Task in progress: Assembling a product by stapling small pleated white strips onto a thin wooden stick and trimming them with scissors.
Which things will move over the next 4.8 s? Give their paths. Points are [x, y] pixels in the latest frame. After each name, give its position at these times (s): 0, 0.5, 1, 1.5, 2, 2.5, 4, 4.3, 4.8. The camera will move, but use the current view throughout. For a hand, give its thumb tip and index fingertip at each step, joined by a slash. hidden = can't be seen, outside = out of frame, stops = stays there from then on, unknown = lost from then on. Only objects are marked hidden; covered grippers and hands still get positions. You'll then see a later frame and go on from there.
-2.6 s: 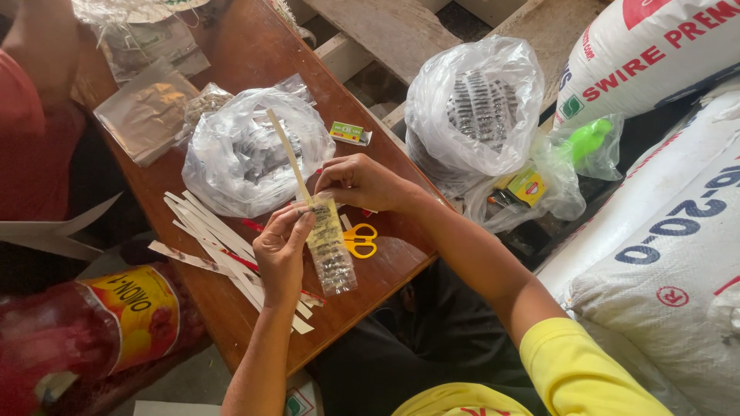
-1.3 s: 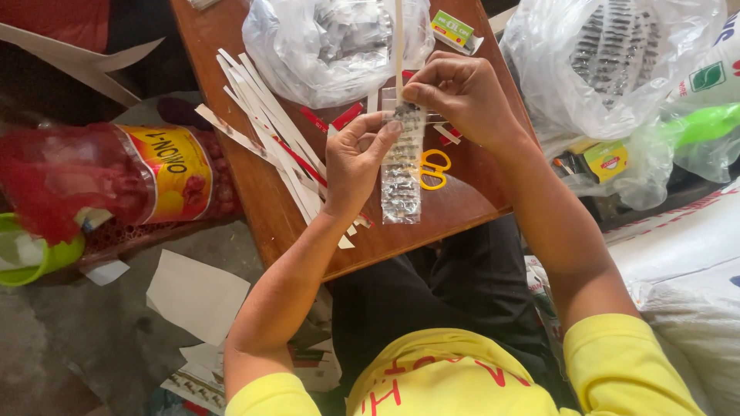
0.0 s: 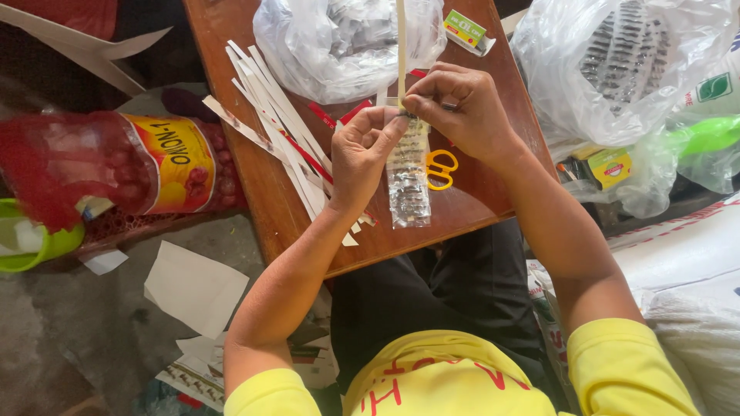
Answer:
purple and metal stapler: hidden [445, 113] [445, 113] [441, 110] [437, 107] [435, 104] [430, 114] [426, 113] [421, 109]
left hand: [403, 123]/[403, 120] [399, 121]/[401, 114] [400, 118]/[396, 106] [415, 121]/[413, 110] [412, 119]/[410, 109] [402, 116]/[400, 108] [406, 128]/[407, 117] stops
right hand: [405, 100]/[410, 102] [425, 87]/[424, 87] [431, 82]/[433, 82] [427, 99]/[427, 101] [438, 78]/[427, 91] [422, 141]/[429, 90] [411, 136]/[404, 108] [409, 134]/[403, 109] [405, 130]/[407, 113]

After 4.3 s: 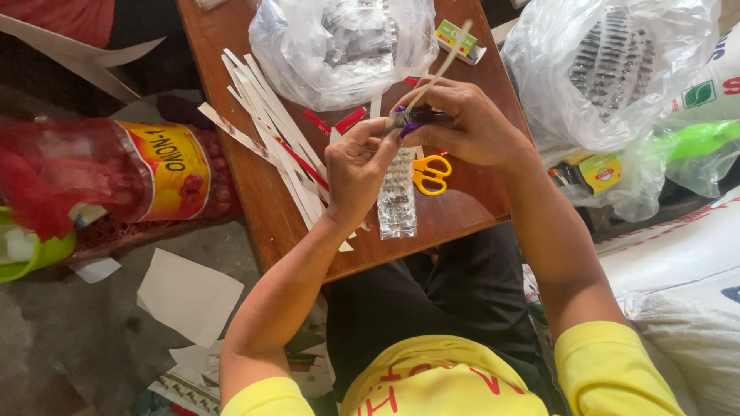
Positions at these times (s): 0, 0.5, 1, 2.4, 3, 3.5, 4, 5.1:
thin stick with overlapping clear packets: [397, 171] [396, 171] [391, 156] [404, 169] [412, 173] [413, 172] [413, 169] [417, 179]
left hand: [400, 135]/[398, 122] [398, 133]/[397, 121] [380, 119]/[378, 119] [400, 135]/[395, 136] [403, 142]/[395, 146] [405, 140]/[400, 142] [404, 134]/[401, 134] [416, 144]/[412, 136]
right hand: [404, 140]/[398, 116] [400, 136]/[402, 119] [405, 82]/[410, 63] [397, 35]/[402, 42] [415, 103]/[414, 106] [416, 103]/[416, 108] [432, 93]/[417, 95] [427, 112]/[418, 114]

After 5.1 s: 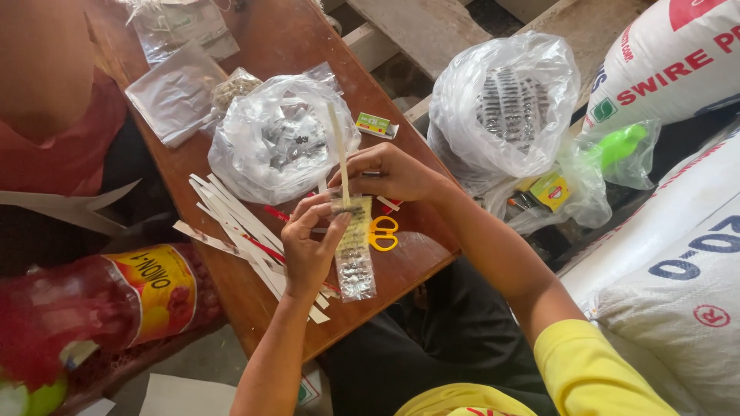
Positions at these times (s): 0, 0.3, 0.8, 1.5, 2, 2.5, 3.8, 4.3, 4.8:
thin stick with overlapping clear packets: [353, 240] [352, 240] [345, 243] [340, 244] [337, 245] [334, 242] [344, 232] [345, 234] [346, 237]
left hand: [347, 213]/[342, 208] [344, 210]/[338, 205] [343, 214]/[337, 205] [338, 210]/[336, 206] [333, 211]/[332, 205] [330, 209]/[329, 205] [333, 207]/[333, 199] [337, 210]/[336, 201] [321, 208]/[334, 199]
right hand: [342, 189]/[335, 192] [338, 183]/[339, 183] [336, 195]/[334, 193] [340, 188]/[337, 192] [326, 190]/[334, 190] [329, 190]/[332, 188] stops

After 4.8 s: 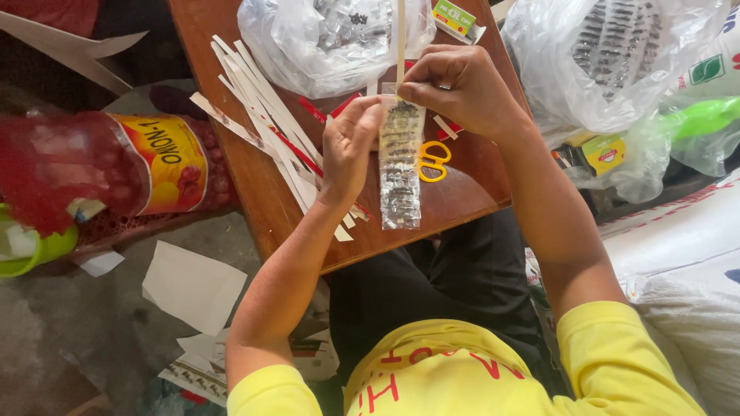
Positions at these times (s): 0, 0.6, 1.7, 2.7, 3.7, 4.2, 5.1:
purple and metal stapler: hidden hidden hidden [433, 94] [427, 96] [419, 101] [430, 80]
left hand: [381, 113]/[396, 104] [398, 117]/[396, 111] [395, 115]/[393, 110] [389, 109]/[389, 106] [399, 117]/[398, 107] stops
right hand: [399, 89]/[405, 93] [391, 94]/[398, 97] [410, 105]/[408, 100] [429, 113]/[436, 71] [410, 128]/[404, 83] [403, 123]/[397, 95] [409, 108]/[406, 72]

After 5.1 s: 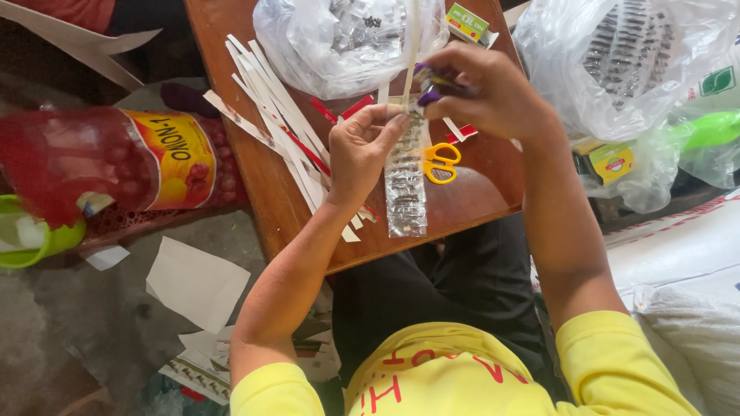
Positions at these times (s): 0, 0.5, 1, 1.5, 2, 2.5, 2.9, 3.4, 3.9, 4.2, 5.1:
thin stick with overlapping clear packets: [406, 165] [376, 146] [398, 152] [424, 162] [414, 162] [393, 173] [385, 176] [374, 171] [314, 169] [303, 174] [244, 165]
purple and metal stapler: [444, 86] [459, 98] stops
left hand: [407, 118]/[407, 113] [362, 103]/[362, 99] [378, 108]/[374, 100] [426, 105]/[402, 77] [412, 82]/[409, 87] [378, 83]/[385, 83] [345, 77]/[368, 76] [327, 75]/[350, 68] [280, 68]/[298, 57] [263, 66]/[281, 48] [206, 101]/[215, 85]
right hand: [422, 112]/[420, 76] [419, 91]/[425, 60] [413, 127]/[402, 87] [429, 134]/[433, 88] [419, 152]/[423, 98] [420, 182]/[395, 129] [421, 191]/[383, 149] [409, 206]/[379, 155] [357, 229]/[347, 181] [341, 237]/[332, 195] [336, 221]/[331, 203]

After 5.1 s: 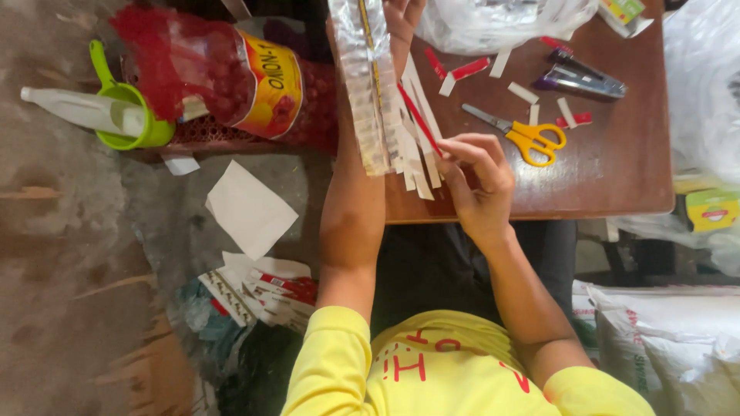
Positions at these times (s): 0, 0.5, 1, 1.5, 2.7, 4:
thin stick with overlapping clear packets: [367, 81] [416, 86] [456, 104] [490, 96] [524, 80] [543, 101]
left hand: [354, 6]/outside [412, 4]/outside outside outside outside [553, 21]/outside
right hand: [436, 160]/[440, 139] [442, 150]/[448, 124] [456, 159]/[488, 112] [490, 146]/[522, 118] [526, 131]/[555, 95] [572, 111]/[583, 85]

